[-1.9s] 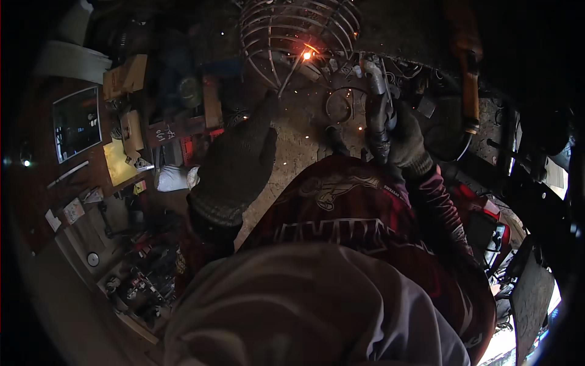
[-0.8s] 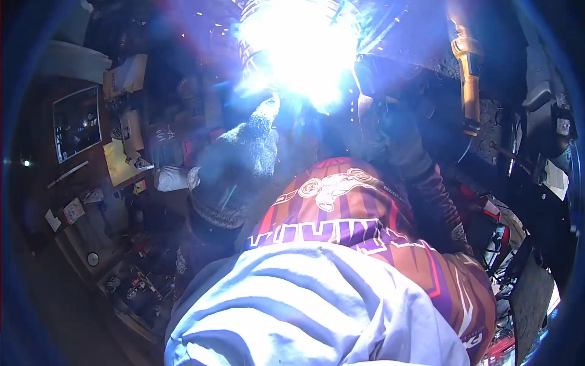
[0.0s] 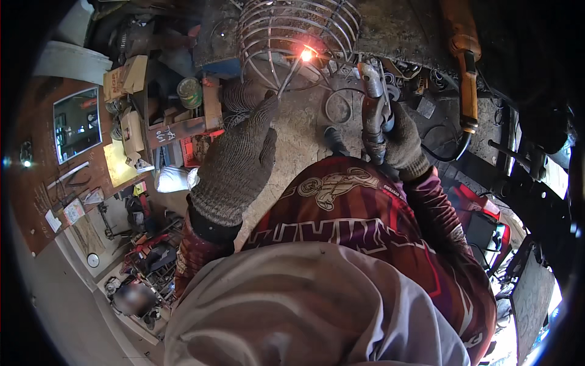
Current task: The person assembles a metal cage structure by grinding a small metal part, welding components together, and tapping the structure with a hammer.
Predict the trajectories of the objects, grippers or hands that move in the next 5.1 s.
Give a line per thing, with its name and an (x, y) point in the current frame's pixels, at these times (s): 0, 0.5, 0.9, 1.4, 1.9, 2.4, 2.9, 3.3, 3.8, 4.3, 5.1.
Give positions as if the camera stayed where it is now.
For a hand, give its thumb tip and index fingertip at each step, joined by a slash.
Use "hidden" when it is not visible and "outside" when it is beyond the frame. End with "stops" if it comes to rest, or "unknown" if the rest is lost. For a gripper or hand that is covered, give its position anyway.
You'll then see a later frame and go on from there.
welding electrode holder: (374, 110) (381, 109) (391, 112) (396, 114) (390, 115) (395, 115) (394, 112) (394, 111) (397, 112) (397, 113) (267, 107)
thin metal rod: (287, 80) (285, 81) (274, 95) (297, 99) (298, 89) (303, 89) (299, 94) (296, 94) (295, 93) (295, 98) (265, 100)
left hand: (272, 137)/(275, 100) (272, 135)/(275, 97) (259, 149)/(262, 111) (271, 153)/(285, 112) (264, 150)/(287, 102) (273, 157)/(280, 105) (268, 159)/(279, 110) (262, 152)/(278, 109) (258, 148)/(278, 106) (268, 145)/(284, 106) (286, 163)/(281, 141)
right hand: (362, 134)/(375, 102) (369, 133)/(382, 104) (377, 133)/(389, 108) (382, 137)/(393, 113) (387, 130)/(388, 107) (402, 121)/(394, 110) (381, 139)/(393, 106) (383, 136)/(394, 106) (384, 137)/(396, 104) (384, 139)/(396, 105) (274, 144)/(277, 91)

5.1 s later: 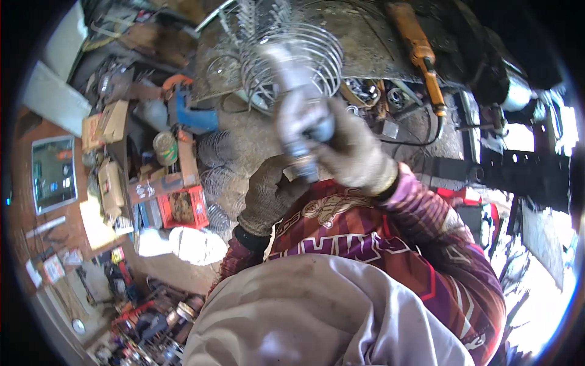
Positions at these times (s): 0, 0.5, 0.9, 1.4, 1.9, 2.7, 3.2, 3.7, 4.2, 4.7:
welding electrode holder: (296, 114) (196, 189) (215, 199) (219, 176) (252, 239) (184, 237) (160, 208) (146, 187) (137, 173) (224, 109)
thin metal rod: (274, 121) (260, 126) (295, 162) (417, 161) (396, 144) (378, 153) (350, 127) (324, 150) (349, 163) (334, 134)
left hand: (301, 179)/(293, 159) (276, 195)/(270, 181) (291, 205)/(284, 180) (272, 187)/(271, 160) (266, 266)/(251, 244) (100, 216)/(120, 259) unknown
right hand: (306, 146)/(303, 101) (251, 195)/(257, 154) (303, 152)/(296, 144) (414, 167)/(404, 158) (377, 157)/(383, 148) (364, 163)/(367, 158) (345, 140)/(345, 146) (323, 178)/(326, 154) (352, 183)/(348, 175) (322, 162)/(327, 148)

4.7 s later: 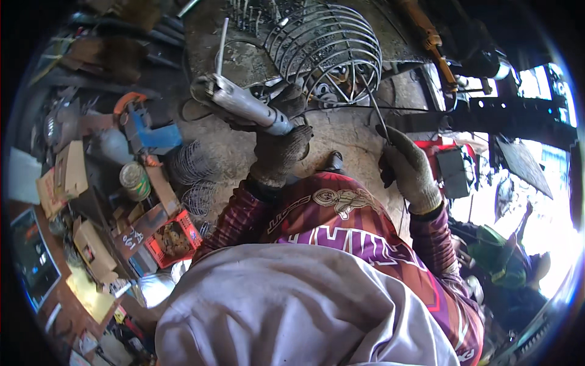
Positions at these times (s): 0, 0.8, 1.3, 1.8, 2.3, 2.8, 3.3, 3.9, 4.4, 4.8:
welding electrode holder: (249, 106) (261, 114) (262, 116) (252, 106) (236, 97) (224, 96) (224, 104) (219, 95) (243, 100) (247, 102)
thin metal rod: (379, 117) (355, 82) (357, 88) (353, 87) (351, 96) (386, 42) (380, 25) (379, 27) hidden hidden
steel hammer: (188, 7) (188, 7) (188, 7) (188, 7) (188, 7) (188, 7) (188, 7) (188, 7) (188, 7) (202, 14)
round wire cage: (325, 53) (327, 55) (327, 56) (325, 58) (325, 55) (321, 55) (315, 56) (312, 60) (323, 63) (323, 63)
left hand: (307, 130)/(295, 111) (315, 129)/(313, 124) (315, 125)/(312, 110) (312, 119)/(304, 98) (297, 109)/(290, 91) (277, 110)/(272, 91) (275, 115)/(262, 95) (271, 107)/(262, 98) (285, 119)/(284, 96) (284, 120)/(283, 107)
right hand: (390, 146)/(382, 132) (377, 102)/(362, 91) (379, 111)/(366, 95) (370, 112)/(359, 92) (385, 130)/(372, 110) (396, 62)/(395, 49) (398, 36)/(402, 23) (398, 113)/(397, 100) outside outside

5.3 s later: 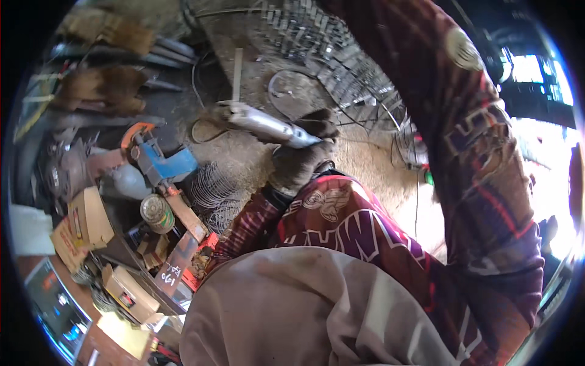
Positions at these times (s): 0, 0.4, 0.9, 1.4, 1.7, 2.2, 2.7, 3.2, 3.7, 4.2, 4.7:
welding electrode holder: (270, 126) (251, 102) (291, 69) (311, 62) (303, 63) (284, 58) (292, 54) (300, 63) (295, 60) (297, 59) (303, 62)
steel hammer: (319, 43) (458, 110) (366, 172) (352, 163) (334, 157) (328, 156) (328, 156) (336, 160) (321, 167) (311, 170) (372, 175)
round wire cage: (366, 87) (366, 87) (366, 87) (378, 93) (367, 85) (354, 79) (359, 83) (365, 89) (364, 88) (366, 87) (368, 90)
left hand: (327, 143)/(324, 123) (312, 124)/(311, 103) (321, 120)/(328, 112) (338, 118)/(341, 107) (328, 105)/(330, 90) (309, 98)/(304, 79) (322, 116)/(314, 98) (330, 114)/(320, 101) (314, 125)/(324, 110) (314, 120)/(327, 108) (318, 117)/(332, 108)
right hand: outside (432, 124)/(426, 97) (359, 194)/(372, 183) (349, 192)/(361, 183) (344, 188)/(357, 172) (343, 189)/(353, 170) (335, 189)/(350, 170) (336, 190)/(351, 174) (334, 197)/(347, 178) (335, 199)/(345, 177) (355, 202)/(370, 185)

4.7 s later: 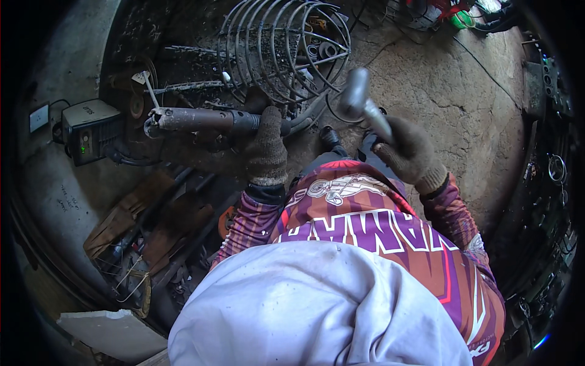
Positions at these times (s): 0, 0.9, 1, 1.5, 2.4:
steel hammer: (367, 108) (389, 81) (377, 84) (348, 92) (376, 81)
right hand: (374, 152)/(372, 121) (381, 113)/(367, 106) (377, 114)/(365, 106) (360, 121)/(352, 110) (379, 114)/(368, 106)

